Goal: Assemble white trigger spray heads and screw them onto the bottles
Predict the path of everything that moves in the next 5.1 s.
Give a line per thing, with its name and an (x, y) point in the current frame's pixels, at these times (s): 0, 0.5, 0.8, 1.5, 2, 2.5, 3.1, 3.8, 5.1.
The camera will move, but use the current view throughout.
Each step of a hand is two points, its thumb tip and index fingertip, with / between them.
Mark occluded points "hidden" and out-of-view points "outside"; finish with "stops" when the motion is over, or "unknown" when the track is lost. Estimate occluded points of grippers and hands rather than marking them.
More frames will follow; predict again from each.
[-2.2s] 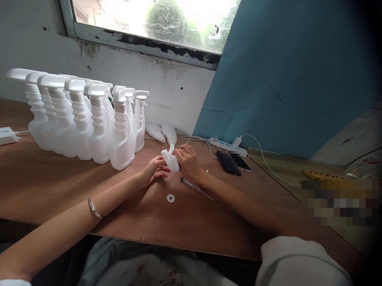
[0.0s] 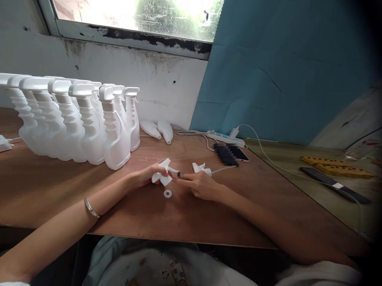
white trigger spray head: (163, 173) (170, 177) (172, 177) (167, 165) (162, 164) (164, 167) (166, 168) (166, 165) (165, 169)
clear-handled screwdriver: (192, 183) (192, 183) (192, 183) (184, 178) (178, 192) (175, 183) (179, 185) (182, 177) (191, 170)
thin white dip tube: (213, 172) (155, 164) (135, 173) stops
left hand: (169, 175)/(172, 174) (175, 183)/(178, 177) (179, 181)/(178, 179) (169, 163)/(173, 163) (165, 157)/(168, 163) (169, 160)/(170, 168) (172, 161)/(166, 171) (169, 158)/(166, 169) (170, 163)/(161, 174)
right hand: (190, 182)/(172, 179) (171, 151)/(166, 150) (144, 159)/(138, 159) (186, 174)/(187, 175) (179, 202)/(175, 203) (182, 202)/(181, 208) (181, 192)/(182, 197) (184, 182)/(186, 182) (195, 173)/(201, 171)

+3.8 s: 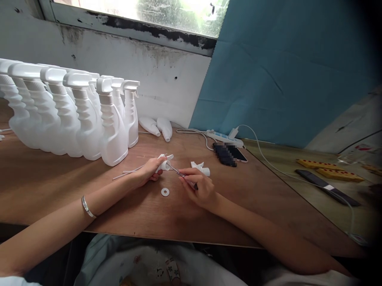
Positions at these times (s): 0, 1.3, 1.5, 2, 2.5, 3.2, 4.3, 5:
white trigger spray head: (164, 163) (163, 168) (163, 167) (161, 166) (165, 169) (173, 164) (191, 162) (191, 168)
clear-handled screwdriver: (182, 176) (191, 170) (191, 167) (189, 166) (187, 170) (193, 197) (207, 177) (211, 180)
thin white dip tube: (134, 170) (134, 170) (134, 170) (134, 170) (134, 170) (134, 170) (134, 170) (159, 159)
thin white dip tube: (172, 170) (172, 170) (172, 170) (172, 170) hidden hidden (164, 169) (157, 162)
left hand: (168, 156)/(164, 167) (168, 162)/(159, 172) (168, 160)/(159, 171) (167, 160)/(160, 170) (171, 169)/(168, 169) (174, 168)/(176, 162) (163, 169)/(159, 169) (154, 163)/(153, 161)
right hand: (183, 181)/(185, 182) (194, 172)/(200, 171) (194, 166)/(200, 166) (194, 165)/(199, 166) (191, 166)/(196, 165) (185, 170)/(183, 166) (196, 157)/(198, 159) (197, 164)/(198, 167)

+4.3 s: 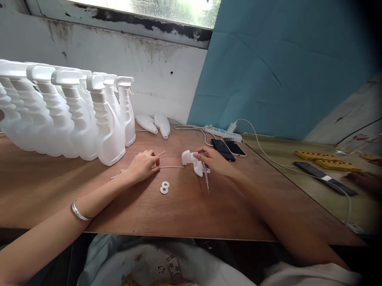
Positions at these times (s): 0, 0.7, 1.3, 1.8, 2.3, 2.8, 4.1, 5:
white trigger spray head: (189, 158) (189, 164) (185, 165) (185, 165) (186, 168) (206, 157) (204, 152) (203, 153)
clear-handled screwdriver: (205, 172) (210, 176) (207, 191) (176, 197) stops
thin white dip tube: (122, 172) (156, 156) stops
thin white dip tube: (162, 167) (155, 159) (159, 157) stops
left hand: (161, 167)/(157, 167) (152, 161)/(151, 159) (151, 159)/(151, 161) (151, 161)/(152, 162) stops
right hand: (194, 153)/(196, 156) (195, 161)/(196, 163) (186, 164)/(185, 169) (184, 167)/(181, 159) (185, 172)/(181, 167) (201, 171)/(180, 159) (201, 153)/(202, 145) (203, 151)/(205, 146)

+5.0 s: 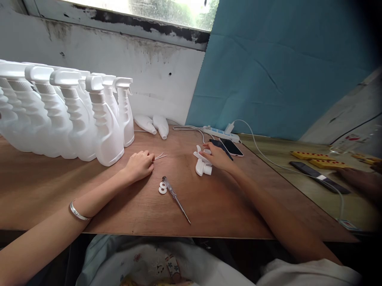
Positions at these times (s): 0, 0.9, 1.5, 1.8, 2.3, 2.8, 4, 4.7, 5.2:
white trigger spray head: (202, 168) (193, 166) (195, 157) (196, 156) (195, 155) (196, 157) (198, 160) stops
right hand: (201, 151)/(203, 147) (201, 172)/(197, 165) (201, 162)/(200, 151) (198, 161)/(203, 150) (194, 159)/(202, 142) (196, 162)/(201, 145) (210, 147)/(211, 146) (211, 153)/(213, 152) (207, 159)/(209, 146)

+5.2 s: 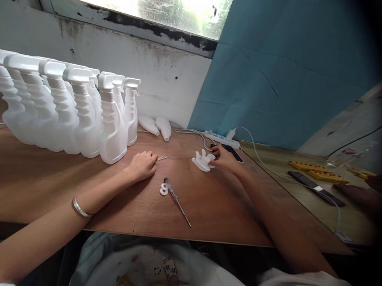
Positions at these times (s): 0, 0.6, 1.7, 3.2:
white plastic bottle: (131, 122) (131, 122) (161, 120) (172, 131)
white trigger spray head: (132, 83) (132, 83) (188, 81) (247, 76)
left hand: (155, 164)/(154, 163) (152, 163)/(154, 161) (153, 156)/(150, 145) (149, 138)/(160, 145)
right hand: (208, 163)/(211, 150) (164, 122)/(170, 112) (179, 81)/(179, 86) (222, 81)/(209, 89)

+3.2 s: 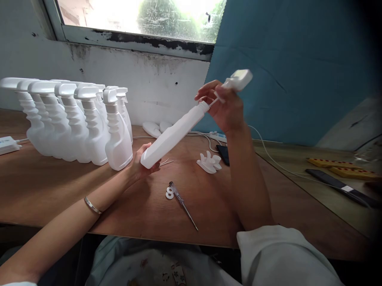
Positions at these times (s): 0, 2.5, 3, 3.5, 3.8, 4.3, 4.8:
white plastic bottle: (170, 137) (191, 132) (188, 134) stops
white trigger spray head: (237, 81) (226, 128) (236, 119) (253, 104) (166, 150) (160, 149) (158, 158)
left hand: (152, 144)/(163, 150) (160, 150)/(165, 154) (161, 152)/(165, 154) (162, 153)/(164, 155) (167, 155)/(167, 147) (165, 154)/(167, 151) (165, 157)/(163, 159)
right hand: (215, 86)/(204, 94) (215, 126)/(215, 128) unknown

